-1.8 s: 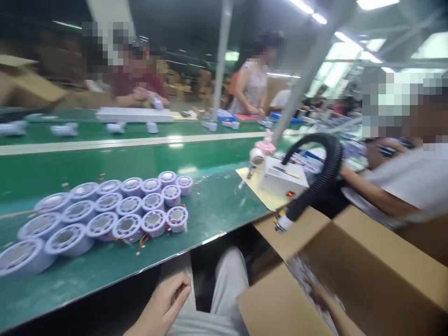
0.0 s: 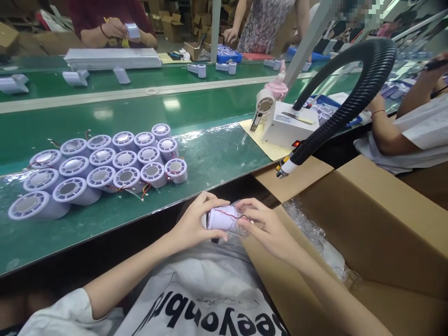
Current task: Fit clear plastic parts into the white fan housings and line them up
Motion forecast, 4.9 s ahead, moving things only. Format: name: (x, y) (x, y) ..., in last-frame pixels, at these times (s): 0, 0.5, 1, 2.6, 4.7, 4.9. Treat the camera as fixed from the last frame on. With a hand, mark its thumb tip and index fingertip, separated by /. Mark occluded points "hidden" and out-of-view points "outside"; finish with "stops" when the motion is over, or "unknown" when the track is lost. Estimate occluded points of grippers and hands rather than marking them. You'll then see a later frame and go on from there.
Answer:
lavender-white fan housing: (223, 218) (225, 224) (228, 231) (227, 231) (205, 210) (216, 211)
clear plastic sleeve: (242, 218) (234, 225) (234, 230) (233, 231) hidden hidden
left hand: (229, 240)/(228, 206) (226, 239)/(229, 205) (226, 258)/(233, 210) (224, 253)/(230, 211) (207, 195)/(209, 197) (219, 196)/(222, 200)
right hand: (238, 220)/(239, 230) (237, 241)/(232, 221) (241, 248)/(238, 218) (242, 253)/(236, 209) (299, 212)/(301, 212) (310, 211)/(312, 215)

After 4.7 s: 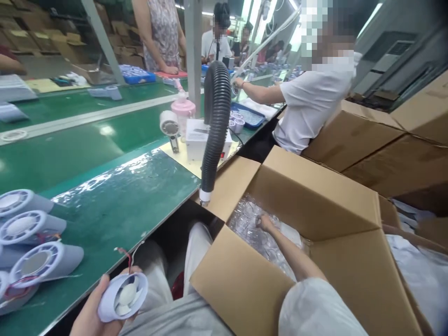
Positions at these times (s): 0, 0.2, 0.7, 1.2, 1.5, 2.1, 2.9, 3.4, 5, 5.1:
lavender-white fan housing: (124, 297) (124, 304) outside outside outside hidden hidden hidden hidden hidden
clear plastic sleeve: hidden (260, 216) (143, 324) outside outside hidden hidden hidden hidden hidden
left hand: (121, 273)/(133, 267) (138, 267)/(148, 265) (158, 311)/(166, 303) outside/(147, 297) outside/(154, 287) outside/(143, 295) outside/(140, 308) outside/(129, 332) unknown
right hand: (250, 216)/(253, 215) (255, 217)/(258, 218) (182, 300)/(174, 296) (153, 308)/(169, 316) (160, 299)/(173, 308) outside/(150, 313) (152, 326)/(160, 302) (149, 300)/outside (234, 223)/(235, 222) (233, 224)/(234, 223)

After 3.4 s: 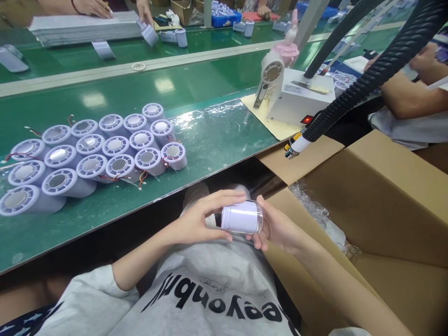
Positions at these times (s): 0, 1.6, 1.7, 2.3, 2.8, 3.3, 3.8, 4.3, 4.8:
lavender-white fan housing: (241, 217) hidden hidden (145, 63) stops
lavender-white fan housing: (174, 155) (174, 155) (174, 155) (175, 155) (196, 165) (217, 188) (222, 196) (224, 200) (228, 204)
clear plastic sleeve: (246, 217) hidden hidden (147, 69) stops
clear plastic sleeve: hidden hidden hidden hidden (301, 193) (247, 197) (244, 195) (242, 199) (242, 205)
right hand: (254, 193)/(245, 224) (282, 193)/(283, 192) (281, 193)/(282, 193) unknown

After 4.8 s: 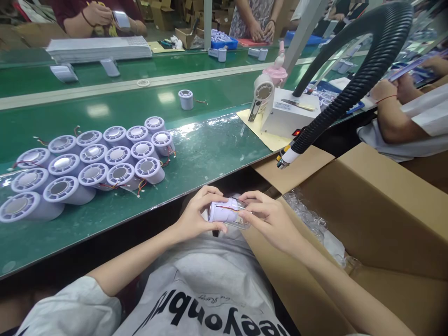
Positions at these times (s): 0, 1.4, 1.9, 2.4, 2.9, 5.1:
lavender-white fan housing: (223, 212) (232, 224) (232, 225) (234, 226) (231, 222) (184, 99)
clear plastic sleeve: (237, 213) (238, 225) (237, 226) (238, 227) (233, 221) (184, 101)
left hand: (228, 234)/(228, 202) (228, 253)/(238, 204) (226, 254)/(239, 205) (227, 255)/(239, 208) (226, 239)/(234, 199) unknown
right hand: (239, 211)/(240, 224) (246, 234)/(242, 212) (246, 214)/(241, 216) (244, 203)/(236, 235) (243, 237)/(234, 217) (274, 221)/(263, 201)

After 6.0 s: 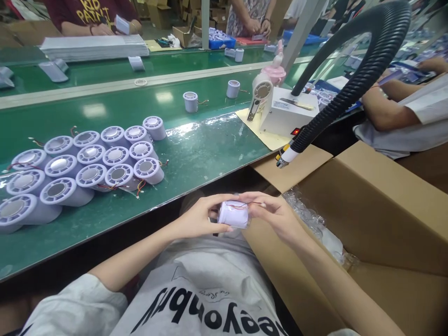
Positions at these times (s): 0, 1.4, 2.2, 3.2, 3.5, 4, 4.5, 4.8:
lavender-white fan housing: (233, 215) (233, 224) (231, 222) (188, 96) (180, 99) (158, 112) (131, 128) (131, 128)
lavender-white fan housing: (136, 135) (136, 135) (136, 135) hidden hidden hidden (151, 113) (181, 173)
clear plastic sleeve: (241, 214) (240, 225) (235, 223) (188, 100) (180, 102) (166, 111) (148, 122) (133, 132)
clear plastic sleeve: hidden hidden hidden hidden hidden hidden (295, 202) (313, 207)
left hand: (234, 233)/(239, 199) (226, 249)/(240, 204) (227, 239)/(235, 201) (199, 102)/(179, 97) (195, 104)/(175, 95) unknown
right hand: (247, 212)/(245, 214) (248, 209)/(242, 217) (243, 245)/(238, 217) (303, 182)/(300, 188) unknown

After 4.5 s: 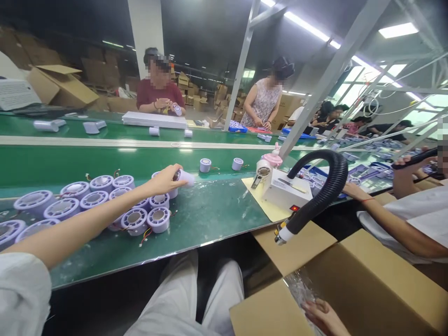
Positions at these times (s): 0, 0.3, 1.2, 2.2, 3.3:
lavender-white fan housing: (183, 177) (190, 231) (221, 293) (225, 303) (225, 313)
clear plastic sleeve: (175, 177) (162, 183) stops
clear plastic sleeve: (305, 294) (321, 306) (235, 295) (235, 306) (233, 319)
left hand: (189, 181)/(184, 173) (190, 210)/(201, 219) (221, 333)/(233, 279) outside/(236, 278) outside/(234, 279)
right hand: (309, 300)/(316, 300) (334, 297)/(322, 310) (236, 290)/(241, 312) (238, 326)/(237, 289) (241, 323)/(238, 302)

